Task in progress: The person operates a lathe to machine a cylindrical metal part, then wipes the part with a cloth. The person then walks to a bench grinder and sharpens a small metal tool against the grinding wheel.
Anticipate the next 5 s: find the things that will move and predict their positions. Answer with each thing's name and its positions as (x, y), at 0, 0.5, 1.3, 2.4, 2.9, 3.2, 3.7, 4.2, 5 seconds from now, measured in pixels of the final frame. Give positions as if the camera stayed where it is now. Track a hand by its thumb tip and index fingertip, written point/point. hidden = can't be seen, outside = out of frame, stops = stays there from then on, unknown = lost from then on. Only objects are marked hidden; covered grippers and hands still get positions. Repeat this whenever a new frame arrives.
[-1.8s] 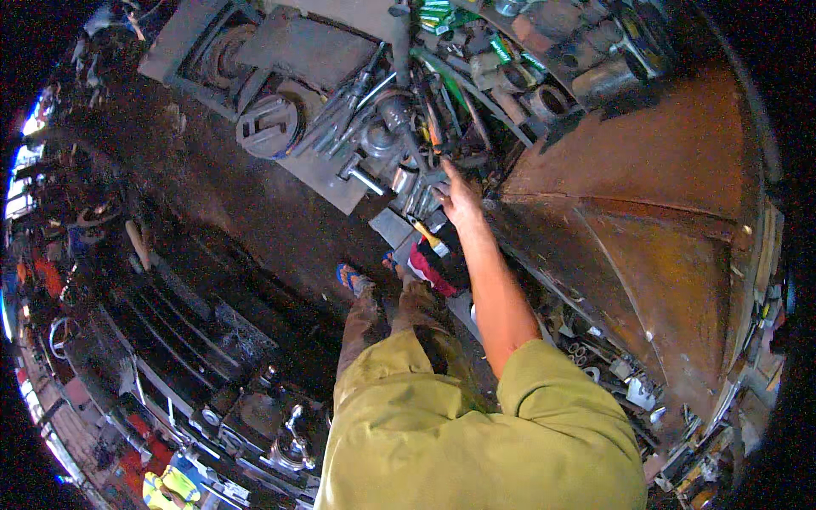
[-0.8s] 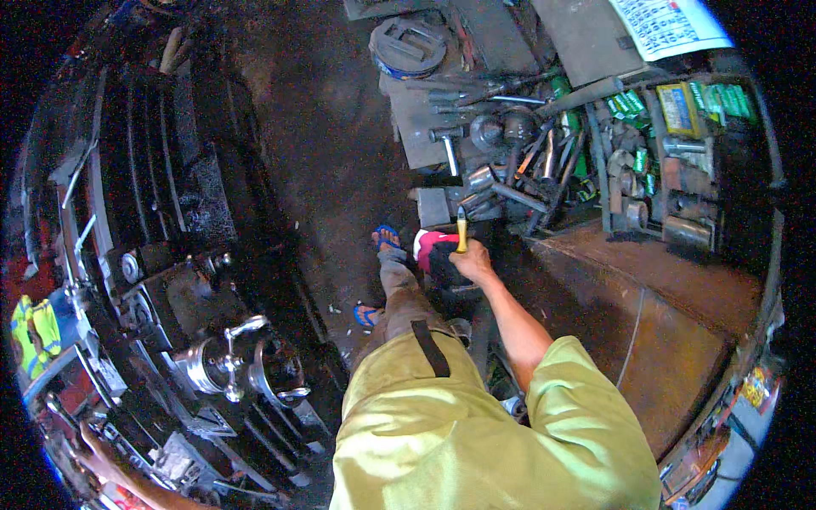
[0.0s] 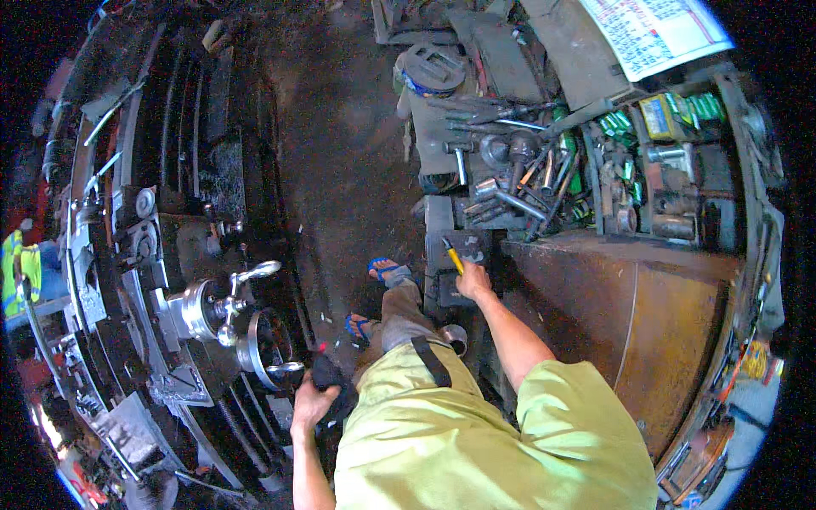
red, white and black cloth: (331, 380) (361, 469) (387, 449) (398, 446) (365, 458) (356, 445) (251, 412) (158, 375) (108, 373)
steel hammer: (460, 157) (460, 157) (460, 157) (460, 157) (465, 165) (483, 160) (342, 139) (170, 331) (184, 386)
left hand: (335, 387)/(319, 368) (347, 453)/(359, 453) (362, 447)/(374, 446) (375, 438)/(387, 436) (341, 444)/(356, 442) (329, 451)/(342, 443) (228, 456)/(226, 440) (137, 444)/(129, 424) (104, 418)/(102, 405)
right hand: (458, 278)/(462, 262) (455, 198)/(461, 193) (443, 171)/(448, 164) (311, 193)/(314, 183) (465, 179)/(468, 180) (481, 171)/(485, 174) (344, 163)/(343, 150) (186, 381)/(161, 316) (211, 405)/(204, 390)

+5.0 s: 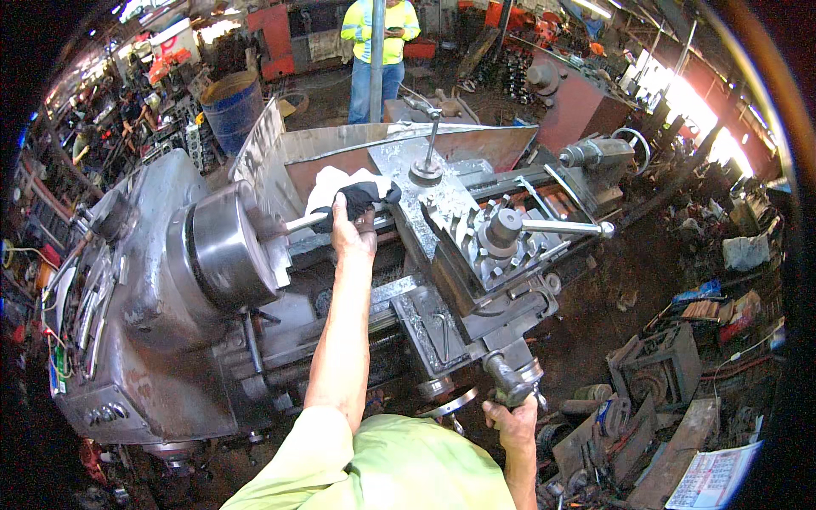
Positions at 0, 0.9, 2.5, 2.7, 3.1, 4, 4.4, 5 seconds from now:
red, white and black cloth: (351, 195) (353, 235) (325, 211) (319, 203) (341, 216) (343, 209) (340, 210) (351, 211)
steel hammer: (507, 384) (463, 365) (468, 367) (470, 363) (466, 358) (471, 362) (464, 364) (465, 368)
left hand: (334, 195)/(341, 192) (333, 225)/(341, 223) (304, 227)/(321, 223) (297, 210)/(313, 196) (338, 230)/(338, 215) (327, 222)/(354, 229) (334, 222)/(347, 217) (338, 170)/(305, 164)
right hand: (486, 403)/(493, 394) (450, 391)/(452, 377) (456, 393)/(458, 381) (458, 391)/(458, 377) (454, 389)/(453, 371) (460, 391)/(458, 371) (457, 392)/(456, 377) (458, 393)/(458, 382)

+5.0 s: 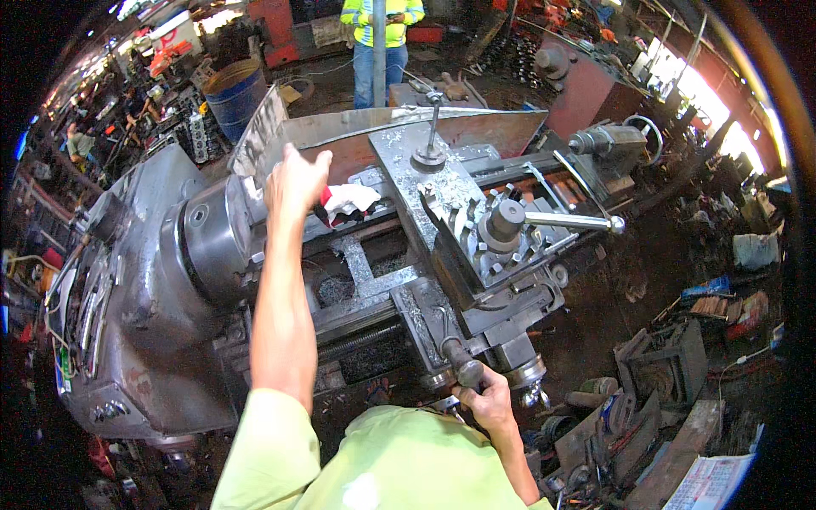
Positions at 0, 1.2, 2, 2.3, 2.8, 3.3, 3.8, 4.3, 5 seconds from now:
red, white and black cloth: (347, 201) (384, 331) (354, 226) (349, 210) (354, 181) (348, 185) (346, 185) (349, 184) (355, 188)
steel hammer: (463, 366) (466, 363) (455, 355) (447, 356) (371, 209) (373, 166) (380, 168) (385, 159) (379, 256)
left hand: (332, 160)/(299, 154) (374, 322)/(371, 304) (336, 230)/(336, 215) (328, 192)/(340, 187) (338, 184)/(348, 180) (331, 185)/(348, 173) (331, 185)/(342, 171) (331, 184)/(344, 169) (333, 192)/(337, 183)
right hand: (456, 390)/(457, 378) (459, 389)/(459, 376) (451, 383)/(451, 368) (444, 381)/(443, 365) (368, 232)/(377, 226) (365, 196)/(368, 185) (369, 184)/(373, 189) (369, 181)/(377, 177) (378, 253)/(370, 262)

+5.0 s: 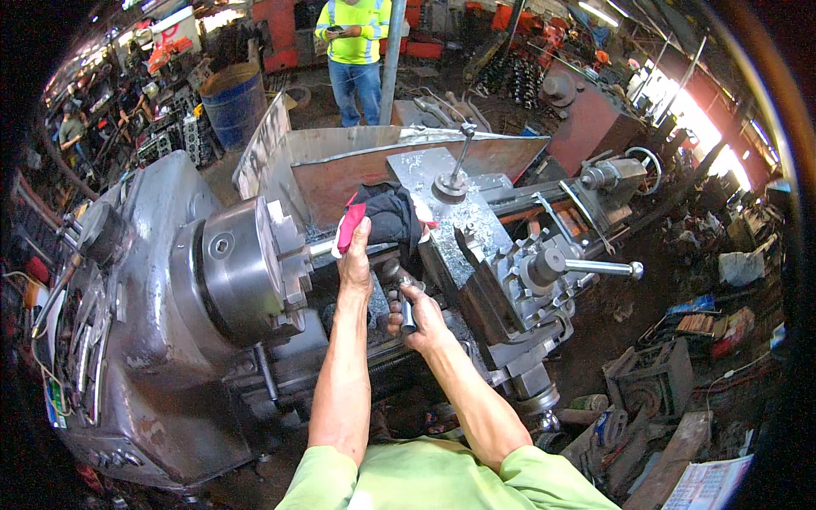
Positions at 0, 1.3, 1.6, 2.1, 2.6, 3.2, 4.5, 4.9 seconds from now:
red, white and black cloth: (381, 217) (374, 213) (365, 230) (391, 296) (376, 397) (373, 443) outside outside
steel hammer: (403, 288) (415, 216) (400, 225) (453, 318) (512, 401) (517, 483) hidden hidden
small metal tool bit: hidden hidden hidden hidden hidden hidden (433, 446) (369, 443)
left hand: (361, 221)/(361, 210) (352, 216)/(376, 198) (356, 214)/(371, 205) (383, 276)/(388, 266) (362, 361)/(381, 361) (381, 407)/(382, 403) outside outside
right hand: (402, 285)/(394, 294) (414, 255)/(430, 226) (405, 256)/(418, 227) (449, 355)/(456, 319) (499, 418)/(519, 401) (512, 488)/(517, 488) (431, 453)/(430, 443) (369, 451)/(364, 442)

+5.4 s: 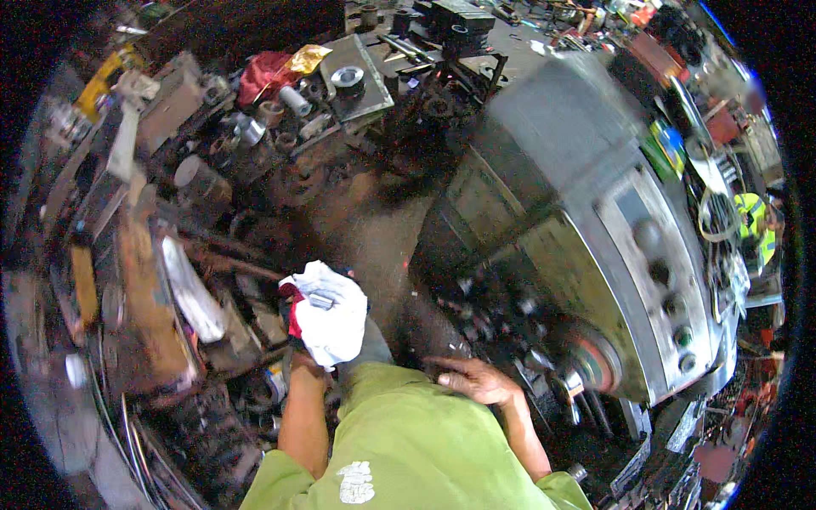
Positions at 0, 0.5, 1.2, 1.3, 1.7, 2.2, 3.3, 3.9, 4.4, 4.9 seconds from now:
red, white and black cloth: (325, 314) (272, 201) (366, 101) (387, 84) (466, 70) (533, 34) outside outside outside outside
small cylindrical metal part: (320, 301) (341, 190) (367, 95) (388, 79) (466, 66) (533, 33) hidden hidden hidden hidden
small metal tool bit: (433, 366) (360, 170) (463, 156) (476, 146) (523, 141) hidden hidden hidden hidden hidden
left hand: (302, 295)/(321, 287) (257, 174)/(277, 176) (345, 81)/(357, 87) (371, 65)/(382, 71) (459, 53)/(466, 60) (529, 26)/(535, 31) outside outside outside outside
right hand: (438, 381)/(431, 362) (350, 175)/(359, 170) (457, 154)/(460, 161) (469, 143)/(472, 149) (517, 136)/(518, 142) (537, 157)/(539, 167) (572, 66)/(575, 71) (546, 32)/(547, 34) outside/(502, 1) outside

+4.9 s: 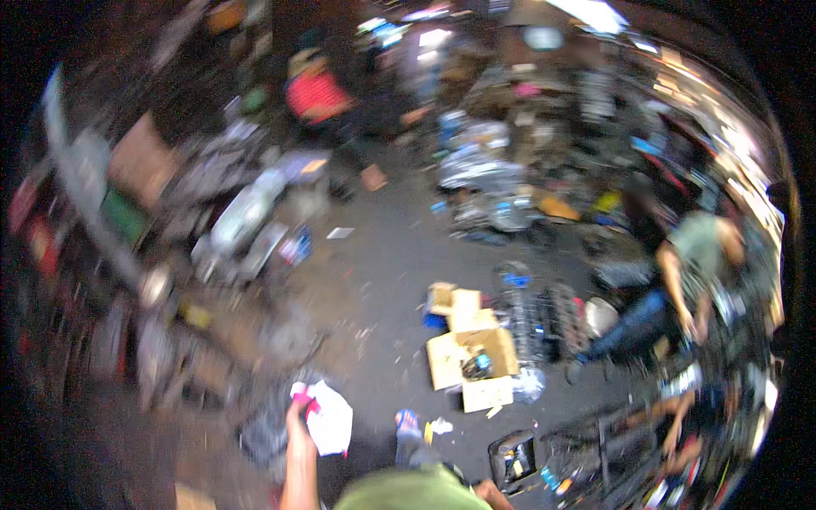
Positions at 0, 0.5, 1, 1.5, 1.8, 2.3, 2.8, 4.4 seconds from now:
red, white and black cloth: (325, 414) (210, 360) (145, 304) (129, 330) (279, 429) (310, 442) (338, 451) (350, 492)
small metal tool bit: hidden hidden hidden hidden (294, 249) (271, 255) hidden hidden
left hand: (304, 398)/(308, 393) (182, 352)/(186, 350) (123, 287)/(126, 289) (111, 324)/(109, 326) (256, 427)/(258, 429) (409, 433)/(411, 432) (327, 449)/(327, 449) (330, 497)/(338, 490)
right hand: (470, 475)/(471, 479) (455, 335)/(453, 335) (449, 375)/(449, 374) (392, 311)/(393, 312) (302, 253)/(303, 253) (271, 245)/(282, 243) (256, 207)/(259, 206) (177, 288)/(181, 288)

